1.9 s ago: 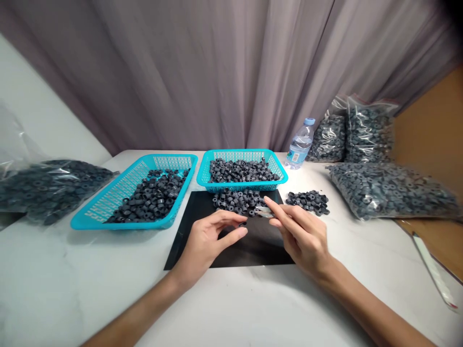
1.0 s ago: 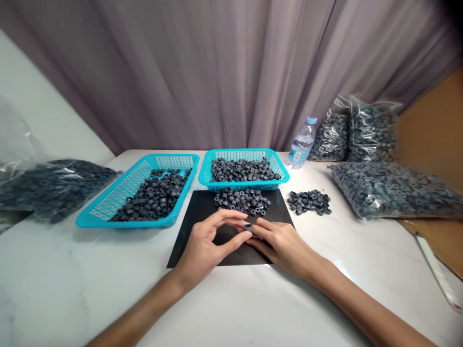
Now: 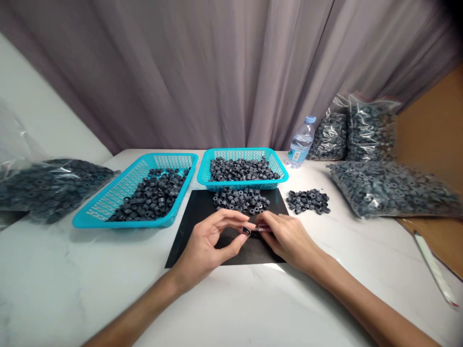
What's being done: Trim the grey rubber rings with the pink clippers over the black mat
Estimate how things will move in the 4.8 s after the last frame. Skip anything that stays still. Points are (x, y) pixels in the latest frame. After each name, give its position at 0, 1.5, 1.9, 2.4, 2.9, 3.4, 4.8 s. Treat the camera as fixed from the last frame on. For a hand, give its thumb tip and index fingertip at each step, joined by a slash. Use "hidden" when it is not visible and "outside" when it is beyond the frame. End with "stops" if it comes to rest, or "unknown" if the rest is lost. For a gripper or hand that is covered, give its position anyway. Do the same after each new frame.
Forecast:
pink clippers: (263, 228) (278, 213) (258, 242) (261, 243) (263, 244) (262, 243) (265, 224)
left hand: (246, 237)/(246, 221) (169, 192)/(182, 179) (250, 230)/(254, 225) (250, 229)/(254, 224) (249, 229)/(254, 228) (248, 225)/(256, 227) (247, 231)/(250, 223)
right hand: (262, 227)/(259, 228) (277, 215)/(276, 212) (263, 235)/(258, 237) (265, 238)/(260, 232) (261, 238)/(258, 230) (261, 236)/(251, 223) (268, 223)/(260, 219)

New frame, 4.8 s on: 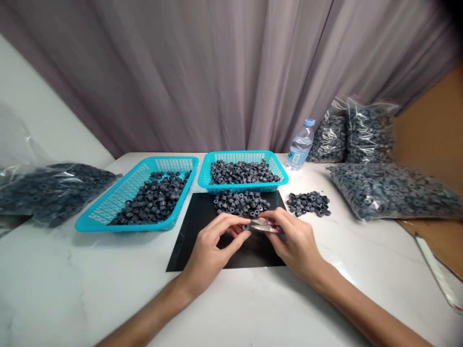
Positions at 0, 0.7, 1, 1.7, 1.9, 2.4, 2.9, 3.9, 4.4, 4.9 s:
pink clippers: (265, 227) (271, 217) (262, 225) (267, 225) (272, 222) (276, 216) (278, 210) (271, 215) stops
left hand: (248, 234)/(251, 226) (245, 230)/(244, 223) (223, 210)/(224, 210) (211, 204)/(214, 200) (246, 235)/(247, 221) (246, 236)/(248, 228) (246, 237)/(251, 227) (245, 235)/(249, 229) (246, 235)/(250, 230) (247, 234)/(246, 225)
right hand: (269, 226)/(261, 222) (275, 219)/(265, 217) (268, 223)/(254, 221) (259, 221)/(246, 225) (258, 224)/(242, 229) (262, 218)/(249, 228) (265, 207)/(261, 226) (260, 213)/(259, 233) stops

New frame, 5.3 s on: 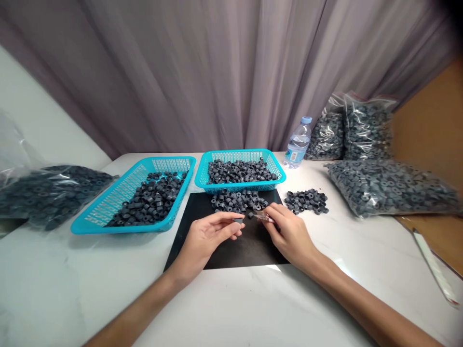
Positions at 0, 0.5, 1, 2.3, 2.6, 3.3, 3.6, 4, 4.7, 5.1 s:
pink clippers: (265, 218) (257, 225) (262, 221) (262, 222) (262, 221) (264, 222) (264, 221) (257, 223) stops
left hand: (240, 224)/(243, 219) (240, 225)/(247, 219) (242, 227)/(245, 219) (239, 234)/(243, 225) (239, 233)/(240, 223) (239, 232)/(239, 225) (231, 227)/(234, 220) (174, 197)/(176, 191) (160, 195)/(160, 198) (164, 197)/(162, 195)
right hand: (264, 216)/(260, 225) (261, 226)/(251, 224) (269, 222)/(262, 216) (266, 222)/(259, 215) (267, 221)/(259, 215) (268, 222)/(260, 215) (267, 222)/(259, 217) (264, 222)/(256, 221) stops

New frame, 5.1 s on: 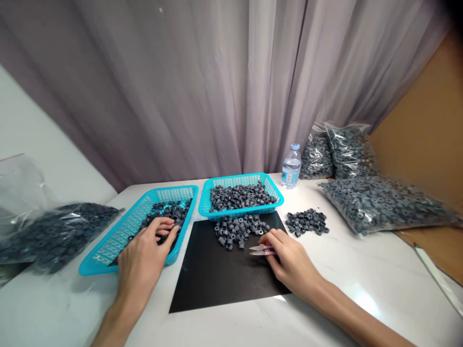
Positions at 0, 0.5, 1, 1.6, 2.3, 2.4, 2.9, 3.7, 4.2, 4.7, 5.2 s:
pink clippers: (263, 251) (262, 253) (262, 254) (264, 255) (266, 255) (267, 254) (267, 254) (268, 245) (267, 243) (274, 242) (273, 245)
left hand: (175, 228)/(173, 226) (175, 230)/(177, 232) (177, 227)/(176, 228) (231, 256)/(232, 249) (235, 260)/(236, 253) (236, 260)/(236, 254) (236, 261)/(235, 253) (173, 226)/(177, 219) (250, 250)/(254, 243) (249, 250)/(247, 243) (246, 245)/(245, 233)
right hand: (270, 249)/(262, 251) (268, 250)/(262, 253) (269, 252)/(262, 256) (270, 251)/(263, 255) (271, 253)/(264, 254) (271, 252)/(264, 253) (272, 253)/(265, 253) (269, 248)/(262, 244) (251, 240)/(256, 242) (276, 241)/(271, 241) (277, 245)/(271, 244)

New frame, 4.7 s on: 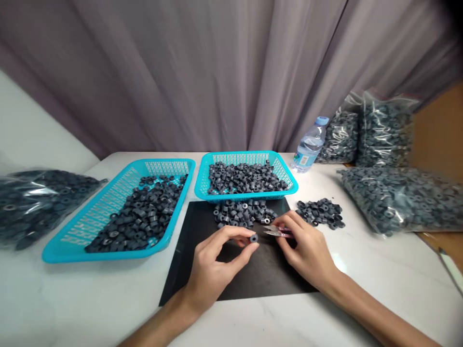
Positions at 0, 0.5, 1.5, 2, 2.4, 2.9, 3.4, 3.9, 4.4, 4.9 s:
pink clippers: (279, 232) (276, 236) (278, 239) (277, 229) (271, 234) (269, 238) (274, 237) (276, 243) stops
grey rubber ring: (254, 238) (248, 230) (246, 237) hidden hidden hidden hidden hidden hidden hidden
left hand: (252, 244)/(251, 237) (249, 238)/(250, 225) (246, 227)/(244, 242) (229, 228)/(232, 224) (155, 198)/(161, 195) (192, 209)/(190, 200) (264, 264)/(263, 249) (261, 261)/(264, 250) (262, 261)/(262, 246) (261, 259)/(262, 244)
right hand: (281, 232)/(275, 231) (281, 236)/(274, 234) (263, 232)/(264, 257) (266, 229)/(265, 247) (261, 235)/(265, 253) (258, 240)/(263, 256) (264, 242)/(269, 261) (266, 247)/(274, 266) (266, 248)/(272, 264) (267, 251)/(271, 263)

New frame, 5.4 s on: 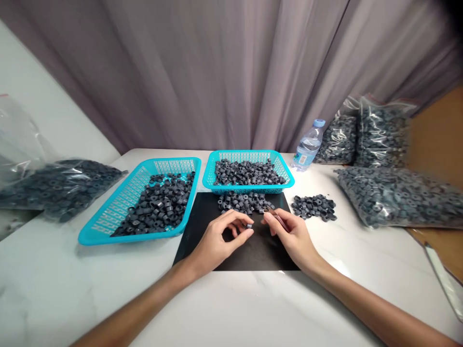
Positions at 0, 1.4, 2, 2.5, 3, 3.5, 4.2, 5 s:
pink clippers: (278, 220) (277, 212) (272, 211) (269, 212) (269, 213) (268, 214) (274, 215) (271, 229)
grey rubber ring: hidden hidden hidden (201, 191) hidden hidden hidden (252, 227)
left hand: (252, 230)/(254, 226) (251, 223)/(257, 223) (245, 223)/(250, 224) (187, 196)/(189, 181) (204, 214)/(211, 197) (213, 207)/(211, 190) (245, 234)/(242, 223) (249, 236)/(256, 228)
right hand: (268, 213)/(268, 225) (275, 211)/(272, 212) (275, 214)/(272, 212) (272, 214)/(269, 215) (271, 214)/(269, 216) (271, 215)/(268, 217) (265, 216)/(264, 218) (259, 227)/(259, 228)

